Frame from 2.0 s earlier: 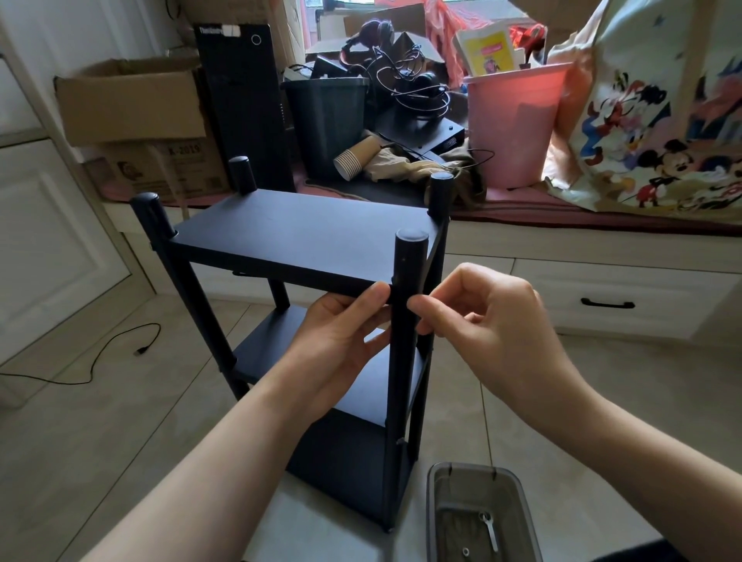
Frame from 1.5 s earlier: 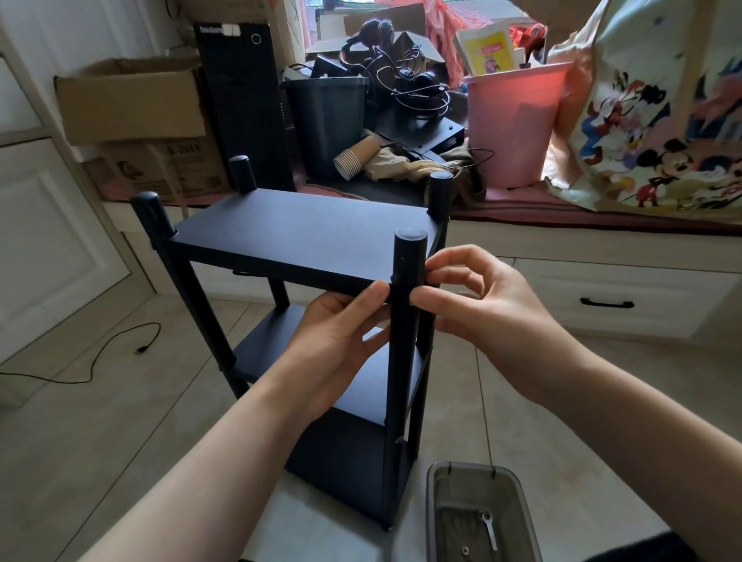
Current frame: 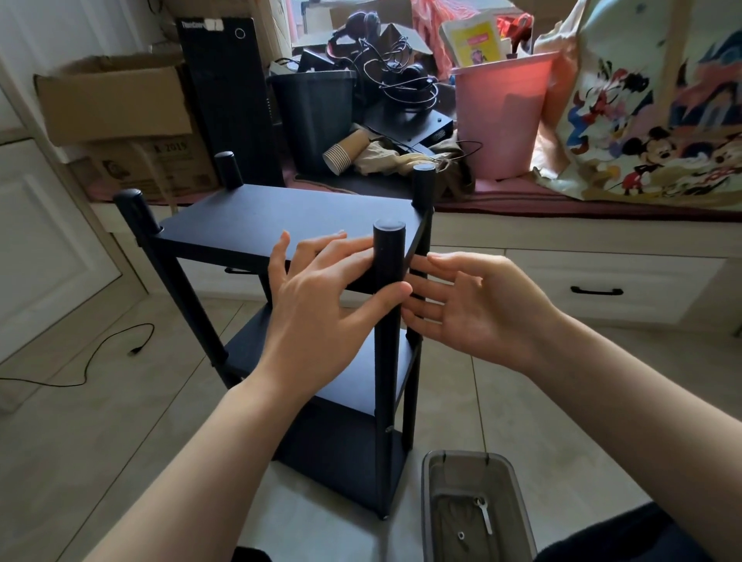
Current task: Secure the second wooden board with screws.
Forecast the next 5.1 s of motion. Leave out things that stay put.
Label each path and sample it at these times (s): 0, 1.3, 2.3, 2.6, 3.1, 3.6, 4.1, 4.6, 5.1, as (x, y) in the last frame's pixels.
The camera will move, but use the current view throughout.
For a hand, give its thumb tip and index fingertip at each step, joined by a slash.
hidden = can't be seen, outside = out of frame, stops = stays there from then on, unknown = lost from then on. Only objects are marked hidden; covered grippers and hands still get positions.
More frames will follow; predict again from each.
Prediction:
black three-tier shelf rack: (313, 330) (346, 315) (349, 312) (327, 315) (276, 320) (196, 349) (203, 400) (239, 414) (233, 418)
left hand: (407, 277)/(401, 242) (411, 268)/(391, 255) (429, 266)/(411, 243) (425, 250)/(408, 242) (299, 189)/(278, 182) (66, 195)/(55, 221) (11, 389)/outside (75, 469)/(67, 478) (85, 489)/(78, 488)
right hand: (428, 263)/(396, 261) (462, 522)/(460, 536) (466, 355)/(467, 359) (433, 338)/(427, 342) (364, 336)/(359, 348) (288, 295)/(288, 307) (256, 331)/(259, 340) (270, 362)/(277, 369) (260, 369)/(266, 377)

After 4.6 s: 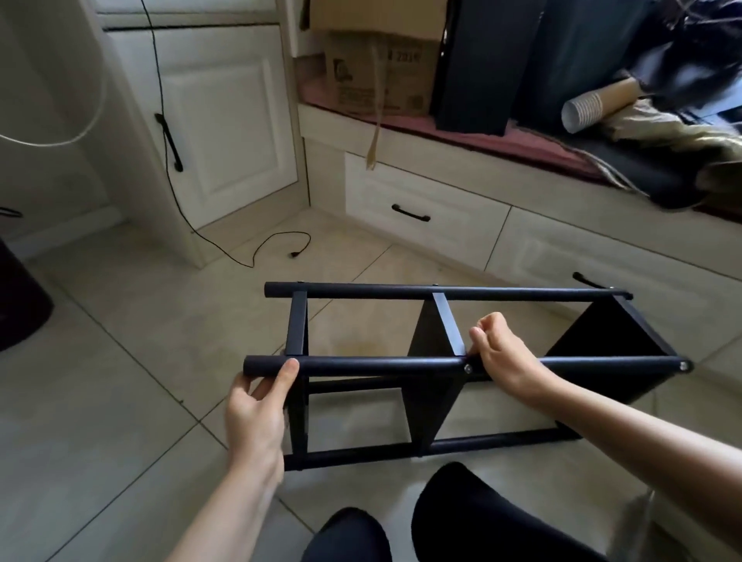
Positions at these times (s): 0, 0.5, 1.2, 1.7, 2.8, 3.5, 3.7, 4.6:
black three-tier shelf rack: (438, 371) (429, 372) (417, 359) (403, 348) (412, 347) stops
left hand: (293, 358)/(276, 360) (289, 378)/(275, 370) (290, 382)/(278, 369) (297, 378)/(308, 331) (298, 394)/(297, 359) stops
right hand: (472, 327)/(477, 337) (461, 330)/(469, 343) (324, 357)/(319, 356) (308, 361)/(302, 361) (293, 387)/(287, 389) (292, 387)/(283, 395) (289, 388)/(287, 395) (279, 398)/(292, 404)

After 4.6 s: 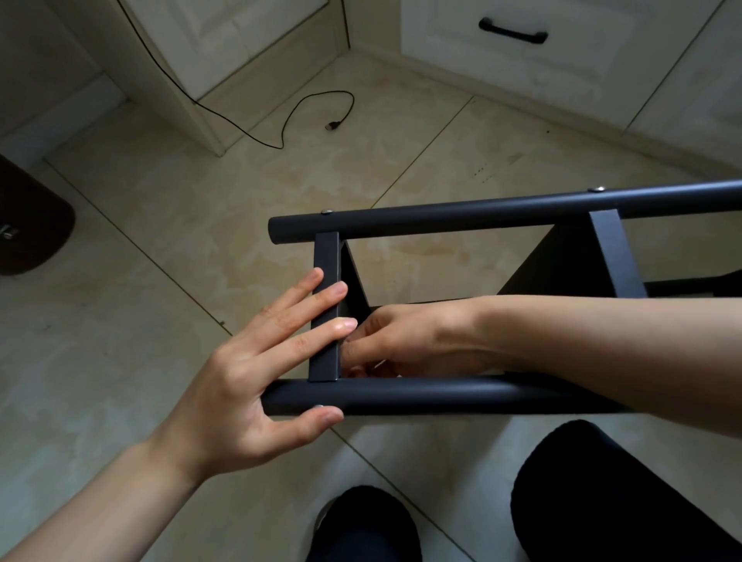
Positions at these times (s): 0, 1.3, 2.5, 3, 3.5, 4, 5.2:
left hand: (350, 385)/(344, 313) (356, 401)/(347, 320) stops
right hand: (325, 365)/(345, 380) (339, 381)/(347, 391) (335, 374)/(341, 390) (338, 380)/(337, 393) (337, 383)/(342, 395) (337, 383)/(347, 392) (343, 383)/(346, 390)

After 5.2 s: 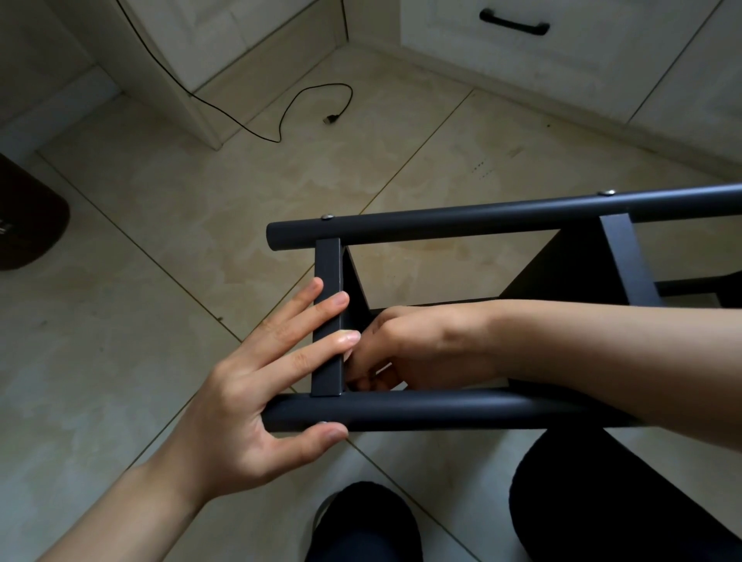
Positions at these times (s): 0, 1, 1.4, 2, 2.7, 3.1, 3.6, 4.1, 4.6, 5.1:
black three-tier shelf rack: (574, 297) (574, 296) (574, 295) (573, 292) (596, 328) (606, 341) (622, 343) (731, 307) hidden hidden
silver screw: (323, 423) (324, 421) (325, 421) (328, 416) (329, 403) (330, 396) hidden hidden hidden hidden
left hand: (352, 403)/(349, 318) (353, 401)/(340, 299) (352, 406)/(339, 338) (355, 402)/(342, 333) (362, 391)/(338, 342) (337, 369)/(339, 370) (333, 330)/(338, 334) unknown
right hand: (342, 380)/(346, 387) (334, 379)/(347, 393) (337, 378)/(343, 393) (340, 377)/(348, 391) (399, 390)/(378, 376) (515, 411)/(479, 378) (534, 367)/(497, 348) outside/(636, 59) unknown

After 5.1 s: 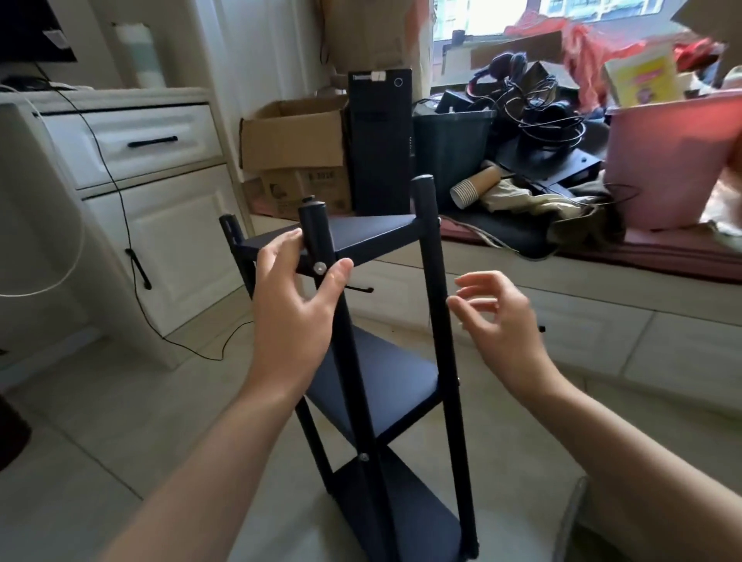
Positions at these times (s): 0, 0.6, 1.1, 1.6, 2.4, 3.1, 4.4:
black three-tier shelf rack: (371, 377) (411, 372) (438, 391) (426, 399) (410, 402) (431, 392) (449, 403)
left hand: (345, 259)/(330, 244) (387, 284)/(377, 249) (388, 268)/(361, 228) (359, 285)/(319, 242) (343, 383)/(333, 337) (374, 388)/(379, 376) (374, 362)/(359, 354)
right hand: (449, 299)/(456, 284) (480, 322)/(478, 302) (463, 387)/(478, 360) (396, 401)/(412, 386) (438, 363)/(439, 350) (537, 315)/(538, 308) (559, 402)/(577, 393)

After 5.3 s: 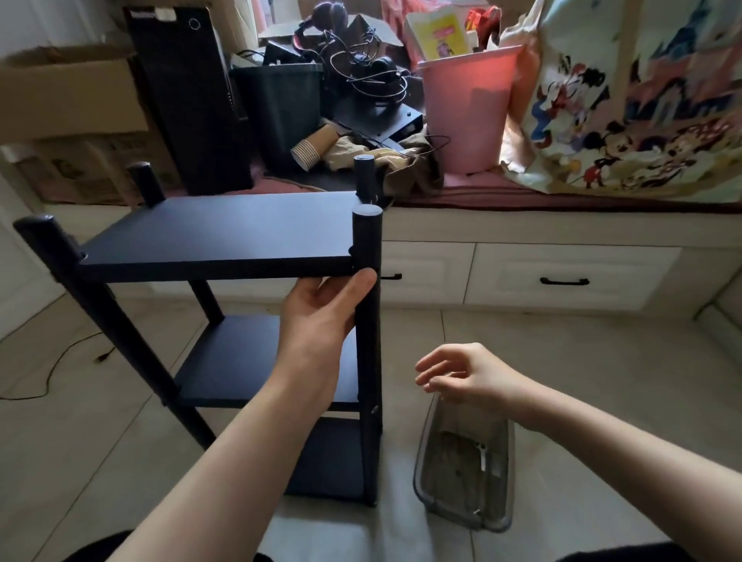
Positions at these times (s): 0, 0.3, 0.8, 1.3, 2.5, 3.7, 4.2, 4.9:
black three-tier shelf rack: (261, 353) (255, 358) (254, 358) (253, 364) (260, 359) (251, 365) stops
silver screw: (478, 512) (478, 512) (478, 512) (478, 512) hidden (384, 294) (377, 300) (365, 293)
left hand: (374, 275)/(363, 263) (371, 280)/(363, 266) (370, 284)/(366, 266) (370, 293)/(367, 275) (367, 296)/(368, 277) (335, 261)/(354, 267) (337, 263)/(355, 275) (337, 263)/(357, 273)
right hand: (429, 380)/(419, 373) (460, 457)/(463, 455) (426, 504)/(442, 520) (467, 540)/(464, 537) (443, 447)/(449, 446) (400, 313)/(413, 309) (391, 313)/(404, 312) (371, 298)/(386, 297)

